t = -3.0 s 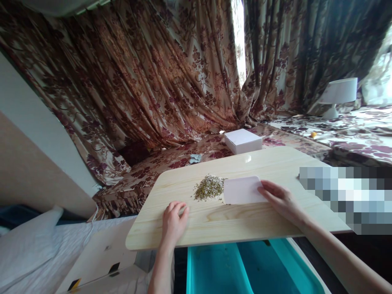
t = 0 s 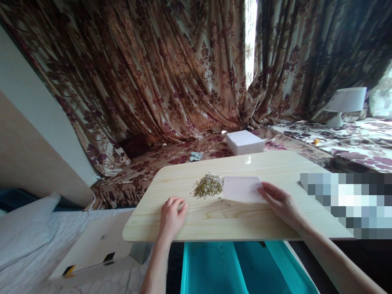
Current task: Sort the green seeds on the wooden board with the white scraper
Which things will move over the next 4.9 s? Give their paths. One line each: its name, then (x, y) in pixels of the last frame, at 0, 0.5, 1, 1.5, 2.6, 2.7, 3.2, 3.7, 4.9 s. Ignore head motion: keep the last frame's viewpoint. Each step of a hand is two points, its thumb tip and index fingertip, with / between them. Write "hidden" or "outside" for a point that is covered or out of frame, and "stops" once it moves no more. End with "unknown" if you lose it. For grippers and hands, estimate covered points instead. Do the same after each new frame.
white plastic scraper: (242, 189) (234, 187) (235, 189) (238, 188) (220, 192) (221, 193) (221, 193) (219, 196) (237, 222)
right hand: (258, 189)/(254, 187) (246, 184)/(242, 183) (247, 185)/(244, 185) (251, 183)/(246, 184) (230, 188)/(230, 187) (230, 188)/(229, 187) (232, 187)/(230, 186) (229, 189)/(229, 190) (248, 207)/(248, 210)

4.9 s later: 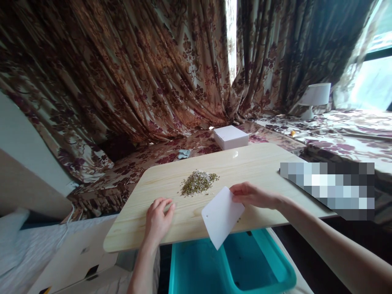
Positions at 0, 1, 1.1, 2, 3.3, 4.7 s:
white plastic scraper: (222, 216) (225, 182) (224, 182) (218, 177) (217, 182) (207, 183)
right hand: (232, 200)/(232, 202) (236, 180)/(235, 179) (235, 179)/(234, 178) (230, 174)/(229, 175) (227, 177)/(226, 178) (218, 180)/(217, 181)

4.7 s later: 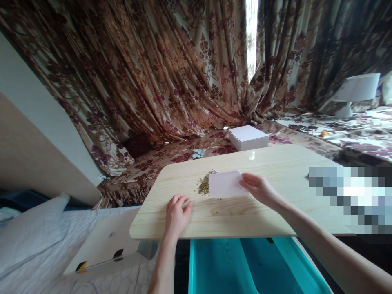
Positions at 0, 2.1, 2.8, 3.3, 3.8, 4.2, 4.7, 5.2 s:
white plastic scraper: (226, 184) (197, 207) (205, 207) (209, 209) (218, 215) (226, 219) (239, 228) (251, 202)
right hand: (239, 182)/(236, 182) (209, 192)/(207, 192) (217, 190)/(214, 191) (221, 190)/(218, 192) (232, 194)/(227, 197) (241, 198)/(237, 201) (253, 207)/(254, 208) (270, 195)/(275, 201)

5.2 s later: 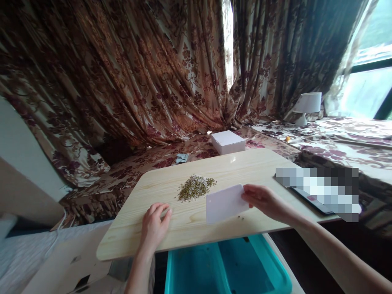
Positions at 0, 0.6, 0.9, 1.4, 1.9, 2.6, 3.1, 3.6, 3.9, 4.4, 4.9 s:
white plastic scraper: (226, 204) (247, 209) (244, 201) (226, 176) (226, 176) (225, 177) (229, 181) (230, 183) (235, 185) (234, 185) (231, 190)
right hand: (241, 196)/(246, 201) (262, 206)/(262, 208) (259, 199)/(259, 199) (239, 176)/(235, 175) unknown

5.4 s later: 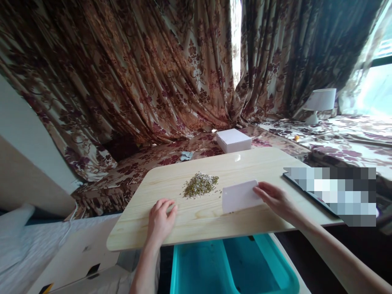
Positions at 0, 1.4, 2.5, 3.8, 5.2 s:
white plastic scraper: (241, 197) (242, 181) (240, 183) (235, 185) (223, 185)
right hand: (252, 188)/(256, 194) (255, 179)/(255, 183) (252, 180)/(254, 185) (248, 180)/(251, 186) (234, 179)/(240, 186)

